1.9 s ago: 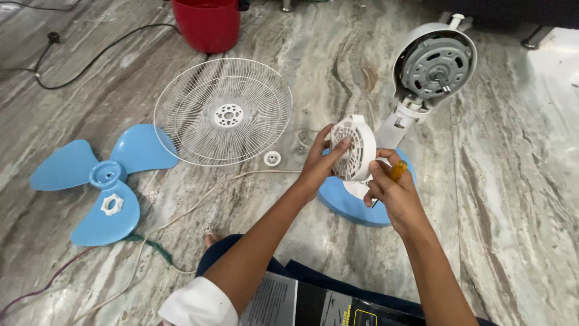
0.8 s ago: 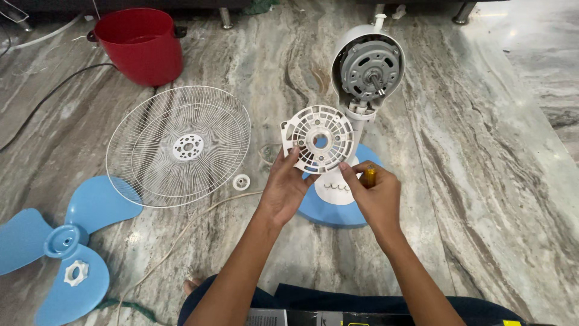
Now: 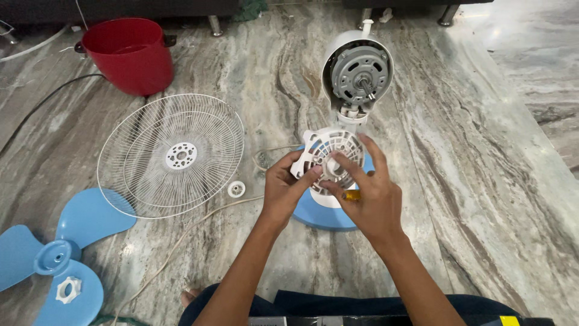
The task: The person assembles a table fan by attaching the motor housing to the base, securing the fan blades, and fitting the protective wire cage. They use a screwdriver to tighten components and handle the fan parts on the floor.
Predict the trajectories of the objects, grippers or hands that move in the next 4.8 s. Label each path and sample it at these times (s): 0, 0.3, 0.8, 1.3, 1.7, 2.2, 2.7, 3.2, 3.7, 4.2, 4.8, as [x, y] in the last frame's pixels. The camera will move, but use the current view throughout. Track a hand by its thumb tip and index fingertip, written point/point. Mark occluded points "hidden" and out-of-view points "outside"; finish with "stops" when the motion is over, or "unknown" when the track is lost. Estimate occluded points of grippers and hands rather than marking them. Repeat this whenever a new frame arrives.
white slotted motor cover: [331, 161] [326, 166] [376, 89] [376, 77] [373, 73] [367, 75] [371, 77] [334, 150] [316, 127] [329, 126] [375, 94]
yellow-handled screwdriver: [353, 195] [348, 199] [388, 136] [384, 113] [388, 103] [381, 108] [391, 124] [399, 191] [417, 170] [406, 167] [450, 144]
left hand: [318, 169]/[316, 152] [314, 168]/[307, 149] [295, 150]/[310, 149] [292, 150]/[307, 150] [296, 153]/[310, 154] [307, 161]/[314, 158] [309, 162]/[313, 157] [310, 162]/[321, 138] [297, 153]/[297, 140] [301, 156]/[298, 137] [286, 147]/[292, 130]
right hand: [322, 185]/[338, 153] [329, 185]/[330, 164] [357, 112]/[384, 90] [359, 93]/[383, 72] [354, 87]/[379, 64] [353, 94]/[370, 68] [354, 100]/[375, 73] [353, 162]/[365, 131] [395, 146]/[367, 141] [369, 152]/[371, 133] [414, 124]/[411, 115]

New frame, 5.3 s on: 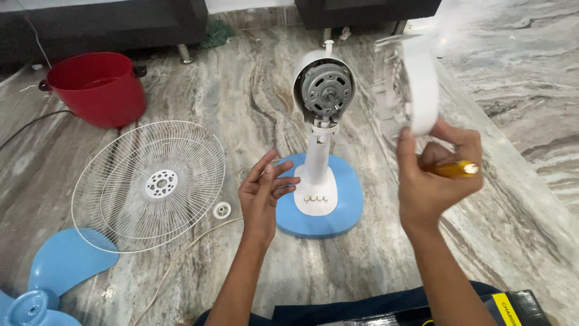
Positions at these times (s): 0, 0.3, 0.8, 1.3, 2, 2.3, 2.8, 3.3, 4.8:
white slotted motor cover: [406, 89] [346, 93] [329, 106] [329, 99] [324, 99] stops
yellow-handled screwdriver: [452, 169] [340, 162] [307, 171] [309, 154] [365, 130] [365, 132] [382, 110] [365, 66] [354, 132]
left hand: [270, 167]/[274, 151] [284, 129]/[280, 113] [315, 34]/[331, 54] [338, 88]/[335, 64] [335, 82]/[316, 58] [336, 81]/[319, 62] [312, 88]/[315, 44] [301, 111]/[321, 59] [326, 79]/[325, 60]
right hand: [405, 133]/[428, 126] [323, 129]/[336, 118] [299, 141]/[299, 131] [305, 134]/[301, 123] [345, 120]/[353, 101] [342, 123]/[353, 104] [357, 98]/[358, 99] [333, 56]/[338, 50] [322, 137]/[346, 99]

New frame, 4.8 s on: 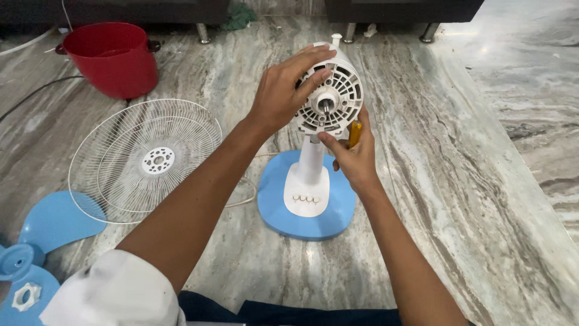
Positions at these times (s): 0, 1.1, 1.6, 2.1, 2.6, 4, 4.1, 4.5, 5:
yellow-handled screwdriver: [355, 134] [352, 146] [354, 149] [353, 144] [349, 140] [351, 137] [349, 138] [350, 139] [344, 136]
left hand: [329, 75]/[332, 54] [330, 65]/[327, 56] [330, 85]/[329, 54] [337, 73]/[333, 55] [333, 69]/[328, 51] [328, 65]/[331, 48] [329, 64]/[330, 49] [327, 63]/[330, 48] [326, 64]/[328, 41]
right hand: [320, 136]/[352, 99] [330, 129]/[328, 124] [333, 130]/[338, 121] [332, 126]/[335, 124] [335, 126]/[334, 113] [335, 123]/[335, 116] [335, 125]/[348, 110] [333, 122]/[342, 105] [332, 124]/[331, 111]

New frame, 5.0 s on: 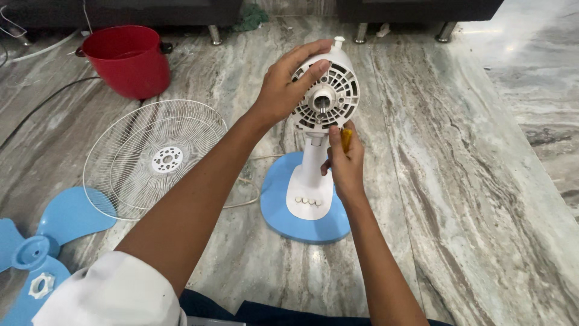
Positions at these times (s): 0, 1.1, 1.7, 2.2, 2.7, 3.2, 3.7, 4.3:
yellow-handled screwdriver: [346, 139] [345, 140] [348, 138] [354, 165] [268, 188] [225, 187] [231, 186] hidden
left hand: [326, 67]/[329, 44] [325, 68]/[322, 49] [324, 65]/[325, 49] [246, 86]/[258, 74] [196, 181]/[214, 175] [163, 175]/[175, 174] [194, 161]/[193, 161] [196, 178]/[195, 172]
right hand: [333, 128]/[333, 114] [336, 127]/[330, 117] [335, 130]/[336, 120] [331, 155]/[328, 154] [250, 181]/[246, 191] [217, 195]/[224, 196] [225, 195]/[235, 197] [239, 209]/[239, 205]

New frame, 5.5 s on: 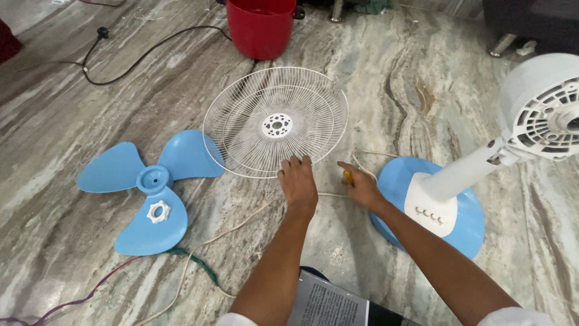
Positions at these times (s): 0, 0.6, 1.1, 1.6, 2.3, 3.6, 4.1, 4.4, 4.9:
yellow-handled screwdriver: [347, 177] [343, 174] [355, 176] [359, 221] [327, 221] [336, 219] [355, 219] [393, 212] [533, 233]
blue three-blade fan propeller: [154, 179] [154, 179] [154, 179] [154, 179] [154, 179] [149, 179] [96, 134] [258, 90] [540, 112]
left hand: [305, 174]/[307, 162] [306, 167]/[311, 153] [303, 175]/[309, 168] [295, 180]/[294, 176] [262, 287]/[257, 254] [171, 212]/[156, 198] [103, 184]/[100, 167] [212, 148]/[216, 120] [415, 186]/[413, 154]
right hand: [351, 187]/[338, 163] [348, 184]/[334, 164] [347, 179]/[339, 170] [368, 214]/[352, 205] [339, 218]/[318, 210] [349, 216]/[327, 207] [371, 217]/[344, 205] [400, 221]/[377, 199] [496, 221]/[489, 201]

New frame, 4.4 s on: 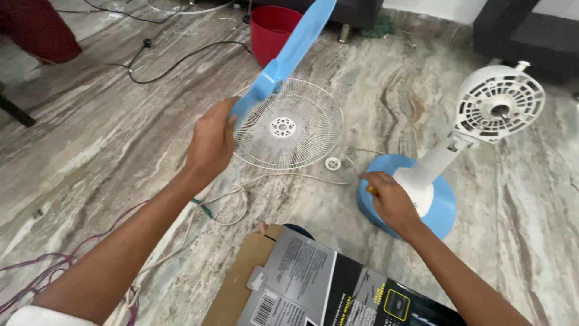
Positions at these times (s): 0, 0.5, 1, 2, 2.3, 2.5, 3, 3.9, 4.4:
yellow-handled screwdriver: [372, 189] [468, 196] [475, 199] outside outside outside [527, 225] [460, 237] [466, 209]
blue three-blade fan propeller: [270, 80] [450, 95] [418, 109] outside outside outside [546, 188] [502, 213] [513, 212]
white notched lock nut ring: hidden hidden hidden [391, 157] [394, 169] [393, 177] [391, 174] [403, 179] [408, 177]
left hand: [235, 118]/[239, 99] [371, 146]/[372, 126] [362, 153]/[367, 141] [385, 159]/[386, 143] [390, 171]/[391, 159] [390, 176]/[390, 172] [383, 173]/[384, 165] [397, 176]/[391, 181] [399, 179]/[399, 179]
right hand: [377, 197]/[360, 178] [440, 186]/[439, 173] [443, 183]/[457, 167] outside outside outside [525, 227]/[530, 226] [445, 246]/[468, 238] [458, 209]/[456, 206]

